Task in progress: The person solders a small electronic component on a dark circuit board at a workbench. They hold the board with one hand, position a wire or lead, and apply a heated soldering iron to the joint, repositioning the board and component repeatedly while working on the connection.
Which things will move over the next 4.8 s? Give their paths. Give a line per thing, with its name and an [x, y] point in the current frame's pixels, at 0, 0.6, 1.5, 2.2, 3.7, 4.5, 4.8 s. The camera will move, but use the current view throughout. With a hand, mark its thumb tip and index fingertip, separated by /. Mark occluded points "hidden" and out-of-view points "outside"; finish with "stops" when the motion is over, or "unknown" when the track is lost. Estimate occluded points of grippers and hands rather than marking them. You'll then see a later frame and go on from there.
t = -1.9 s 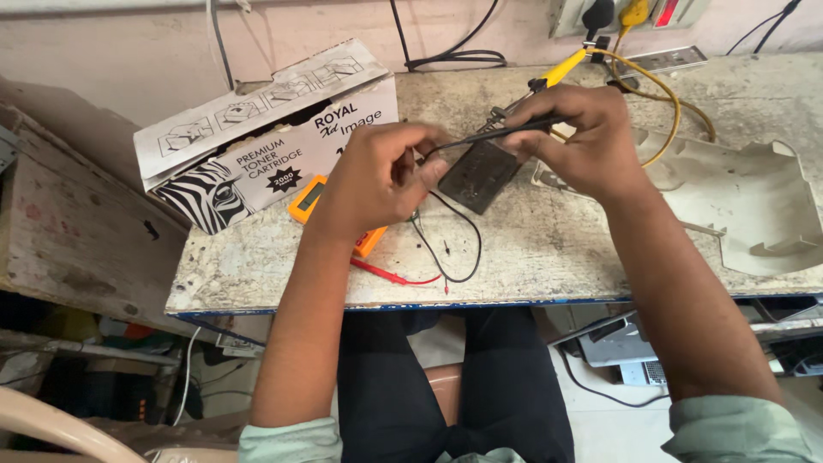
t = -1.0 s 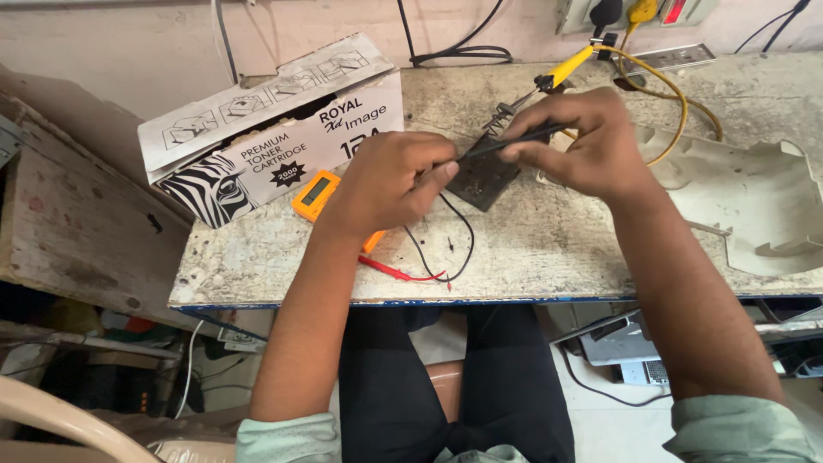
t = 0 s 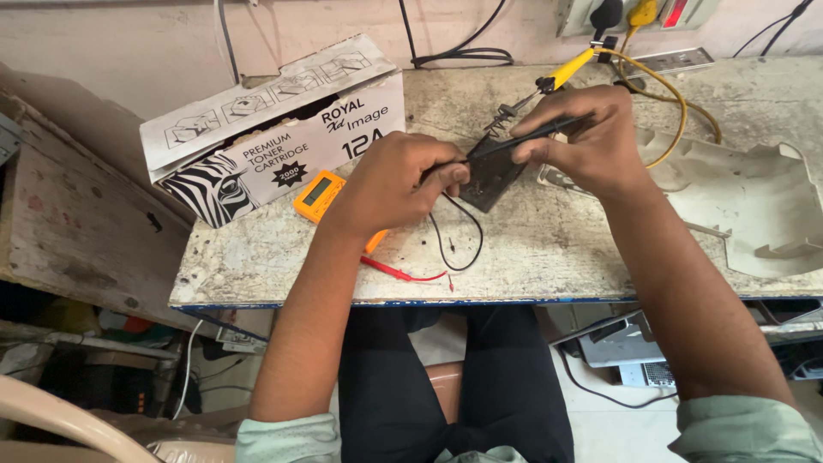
black multimeter probe with lead: [521, 139] [490, 131] [489, 243] [504, 207] [508, 205] [514, 208] [518, 206]
left hand: [470, 177]/[459, 177] [459, 161]/[461, 154] [473, 172]/[497, 166] [465, 144]/[456, 138] [469, 152]/[461, 141] [450, 139]/[433, 144] [438, 147]/[428, 142]
right hand: [514, 155]/[517, 135] [538, 108]/[534, 98] [491, 190]/[488, 193] [484, 143]/[481, 137] [484, 158]/[489, 144] [492, 155]/[500, 151] [494, 153]/[505, 151]

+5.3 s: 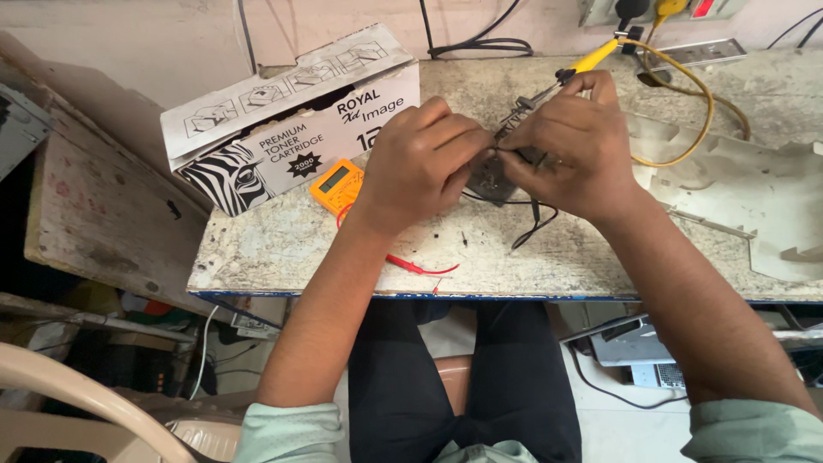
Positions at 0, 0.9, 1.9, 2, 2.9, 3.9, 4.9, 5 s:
left hand: [478, 156]/[485, 142] [483, 150]/[476, 144] [484, 153]/[486, 144] [482, 153]/[482, 144] [479, 162]/[482, 150] [481, 148]/[454, 138] [493, 157]/[471, 153] [490, 155]/[471, 149]
right hand: [502, 156]/[516, 146] [503, 160]/[508, 151] [502, 163]/[509, 153] [503, 164]/[510, 153] [503, 166]/[512, 160] [502, 171]/[516, 167] [506, 177]/[517, 168] [506, 177]/[517, 168]

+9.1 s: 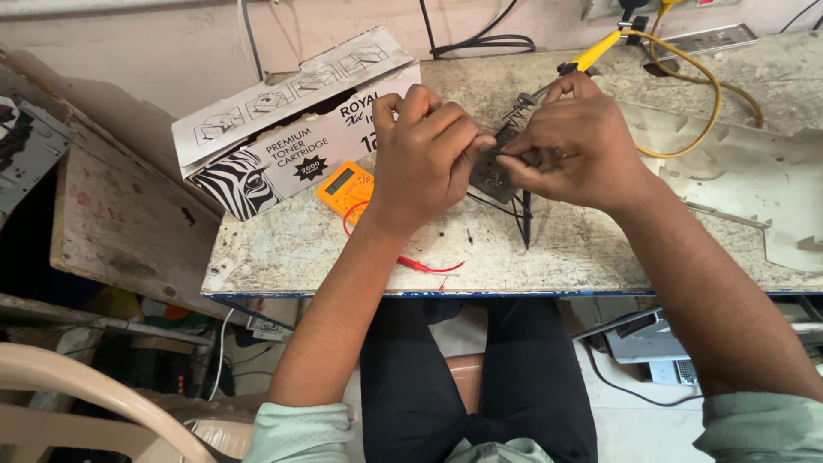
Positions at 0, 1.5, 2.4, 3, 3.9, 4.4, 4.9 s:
black multimeter probe with lead: [526, 212] [564, 154] [563, 138] [548, 145] [559, 135] [558, 138] [552, 137]
tiny black component with wire leads: [469, 237] [472, 239] [504, 107] [507, 134] [515, 152] [516, 162] [513, 163]
left hand: [500, 141]/[471, 141] [459, 251]/[474, 236] [492, 125]/[495, 103] [502, 154]/[503, 135] [516, 169]/[517, 152] [511, 180]/[519, 171] [511, 187]/[512, 173]
right hand: [506, 168]/[517, 158] [570, 99]/[573, 106] [545, 111]/[536, 109] [533, 156]/[533, 135] [531, 166]/[533, 159] [531, 168]/[536, 165] [525, 171]/[530, 164]

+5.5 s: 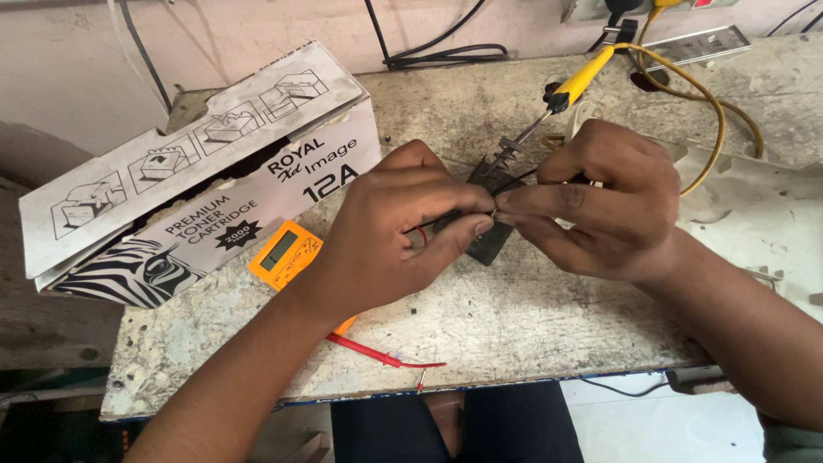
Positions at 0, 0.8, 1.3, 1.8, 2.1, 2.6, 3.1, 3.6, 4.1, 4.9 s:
black multimeter probe with lead: [538, 174] [565, 208] hidden hidden hidden [562, 192] [568, 198] [568, 205] [579, 203] [572, 211]
tiny black component with wire leads: [495, 213] [485, 190] [480, 195] [487, 202] [483, 194] [497, 209] [494, 205] [494, 200] stops
left hand: [486, 230]/[486, 210] [474, 204]/[474, 184] [469, 201]/[471, 182] [475, 212]/[478, 195] [469, 204]/[475, 184] [485, 222]/[487, 204] [493, 217]/[485, 201] [487, 218]/[487, 195] [494, 213]/[488, 195] [486, 228]/[490, 213]
right hand: [498, 212]/[512, 202] [514, 190]/[512, 180] [501, 209]/[496, 195] [489, 211]/[499, 195] [492, 211]/[502, 196] [500, 192]/[519, 177] [502, 197]/[518, 181] [499, 198]/[507, 184] [508, 196]/[523, 179] [510, 192]/[519, 186]

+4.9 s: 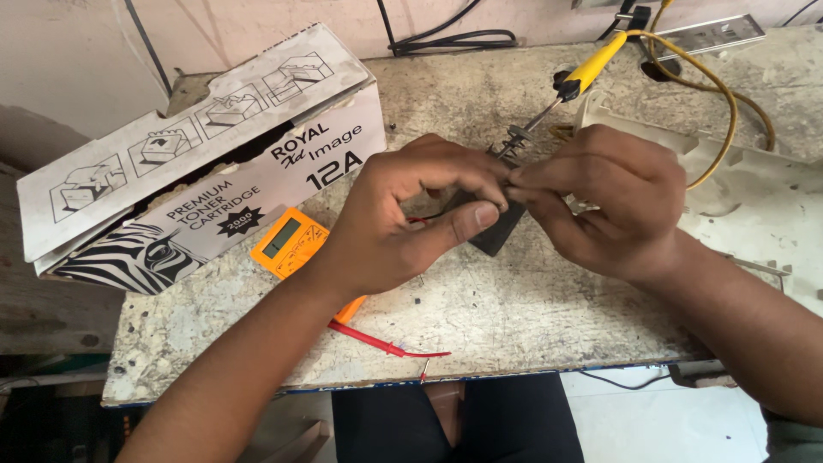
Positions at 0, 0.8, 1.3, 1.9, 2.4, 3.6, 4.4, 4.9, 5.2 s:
black multimeter probe with lead: [579, 203] [589, 190] [588, 192] [597, 172] [583, 200] [595, 195] [572, 195] [569, 190] [573, 188]
left hand: [492, 218]/[497, 203] [492, 195]/[489, 178] [500, 226]/[501, 210] [493, 202]/[494, 182] [505, 205]/[502, 182] [507, 208]/[502, 185] [501, 210]/[508, 176] [499, 204]/[503, 171] [500, 210]/[502, 177]
right hand: [516, 183]/[526, 177] [529, 173]/[539, 170] [530, 165]/[533, 165] [535, 162]/[549, 151] [527, 189]/[537, 179] [527, 190]/[540, 176] [516, 192]/[523, 182] stops

